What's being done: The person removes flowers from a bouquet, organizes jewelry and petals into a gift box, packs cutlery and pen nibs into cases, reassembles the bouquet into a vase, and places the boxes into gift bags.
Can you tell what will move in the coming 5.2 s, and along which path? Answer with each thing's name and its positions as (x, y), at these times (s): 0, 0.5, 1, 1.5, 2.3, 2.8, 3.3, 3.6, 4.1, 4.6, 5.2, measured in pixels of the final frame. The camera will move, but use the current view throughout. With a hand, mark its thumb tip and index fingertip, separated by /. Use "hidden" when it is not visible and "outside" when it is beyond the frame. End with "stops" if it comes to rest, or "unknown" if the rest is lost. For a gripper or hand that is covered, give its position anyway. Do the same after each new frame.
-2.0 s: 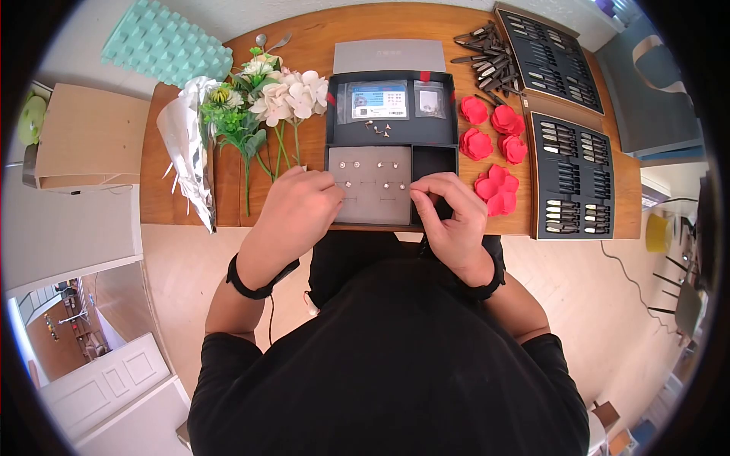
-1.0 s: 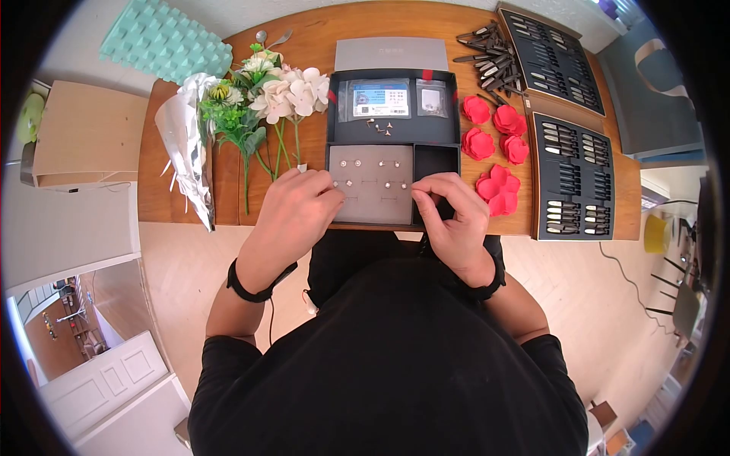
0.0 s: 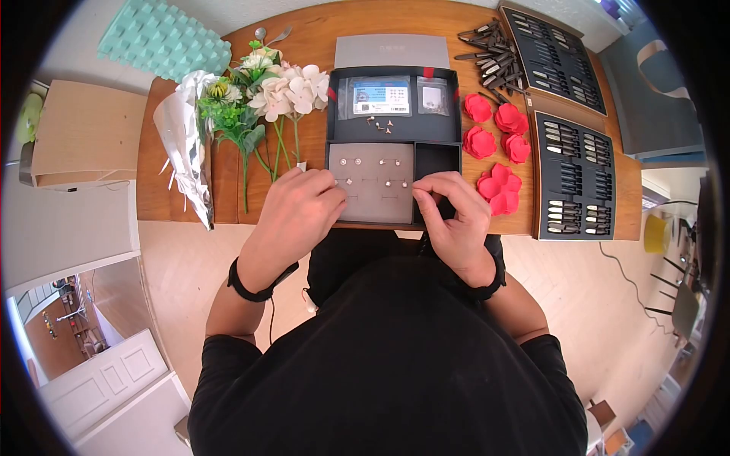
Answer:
small silver stud earring: hidden hidden hidden hidden hidden hidden hidden hidden (404, 203) (395, 209) (387, 212)
right hand: (417, 190)/(419, 184) (417, 189)/(418, 183) (416, 189)/(417, 183) (415, 189)/(417, 183) (416, 189)/(417, 183) (416, 189)/(418, 183) (416, 189)/(417, 183) (416, 189)/(417, 183) (413, 203)/(410, 194) (399, 213)/(401, 199) (394, 215)/(392, 205)

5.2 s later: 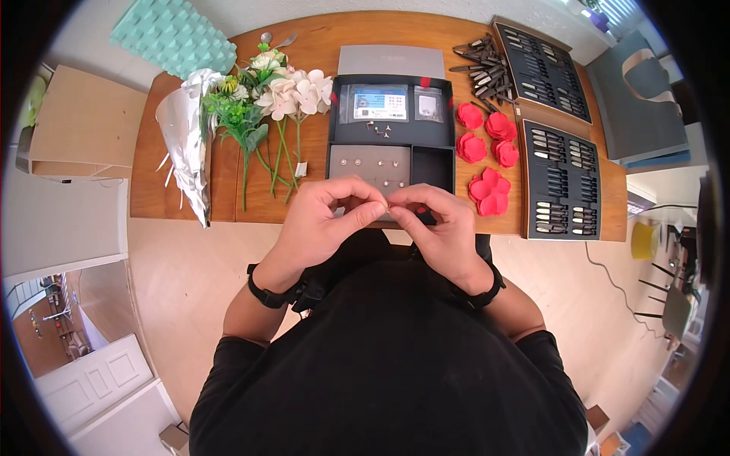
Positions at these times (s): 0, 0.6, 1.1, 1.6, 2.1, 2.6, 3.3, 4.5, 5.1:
small silver stud earring: (388, 206) (391, 210) (390, 211) (387, 211) (355, 196) (357, 196) hidden hidden hidden
left hand: (377, 209)/(378, 207) (380, 218)/(386, 202) (383, 217)/(388, 201) (377, 214)/(379, 203) (347, 199)/(348, 192) (351, 198)/(350, 192) (349, 202)/(351, 195) stops

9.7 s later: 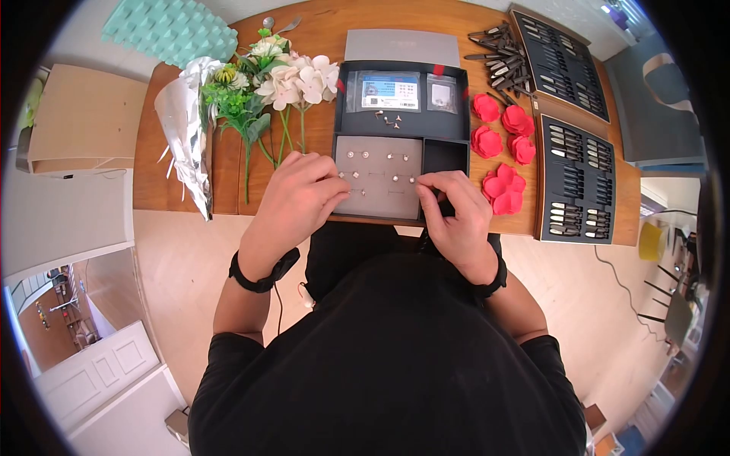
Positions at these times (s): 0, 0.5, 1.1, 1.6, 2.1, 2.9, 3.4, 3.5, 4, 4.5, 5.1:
small silver stud earring: hidden hidden hidden hidden hidden hidden hidden hidden hidden (420, 172) (428, 185)
left hand: (345, 196)/(345, 188) (358, 198)/(359, 192) (362, 198)/(361, 193) (364, 197)/(361, 194) (355, 195)/(358, 188) (359, 197)/(360, 191) (371, 141)/(372, 132) (386, 128)/(386, 120) (393, 116)/(389, 118) (408, 167)/(410, 163) (420, 181)/(422, 175)

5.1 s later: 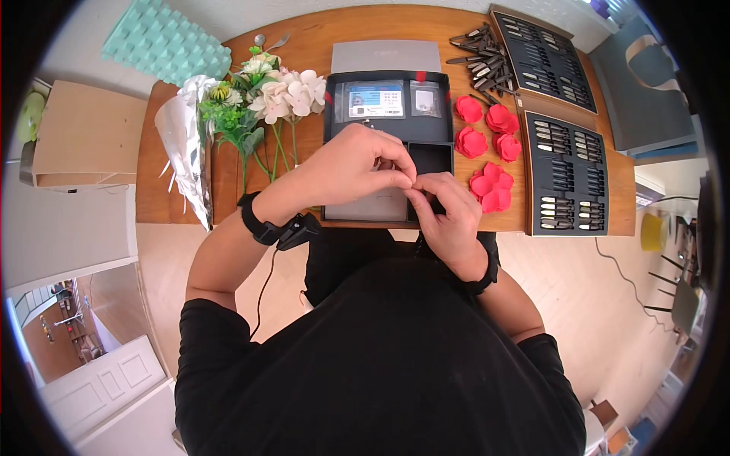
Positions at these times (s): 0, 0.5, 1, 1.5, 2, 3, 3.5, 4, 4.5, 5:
small silver stud earring: hidden hidden hidden (405, 181) (412, 193) (403, 198) hidden hidden hidden hidden
left hand: (403, 183)/(406, 178) (381, 121)/(378, 118) (379, 129)/(376, 128) (394, 183)/(397, 178) (404, 194)/(406, 190) (393, 203)/(395, 193) (395, 200)/(395, 190) (376, 190)/(378, 184) (365, 199)/(369, 195) (370, 204)/(372, 198)
right hand: (409, 189)/(414, 182) (411, 187)/(416, 185) (410, 187)/(415, 185) (414, 184)/(421, 181) (418, 194)/(425, 194) (404, 201)/(413, 200) (405, 198)/(413, 196) (409, 194)/(415, 192) (414, 187)/(422, 186) (414, 187)/(421, 186)

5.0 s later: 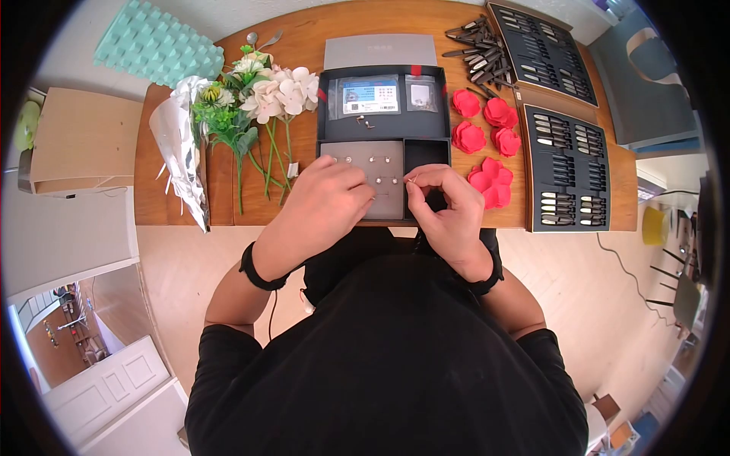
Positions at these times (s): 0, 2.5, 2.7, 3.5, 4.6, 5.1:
small silver stud earring: (411, 180) hidden (406, 181) (393, 188) (389, 200) (391, 197)
left hand: (365, 203)/(367, 196) (363, 203)/(368, 198) (362, 201)/(366, 198) (378, 193)/(382, 183) (379, 203)/(382, 195) (383, 204)/(384, 195)

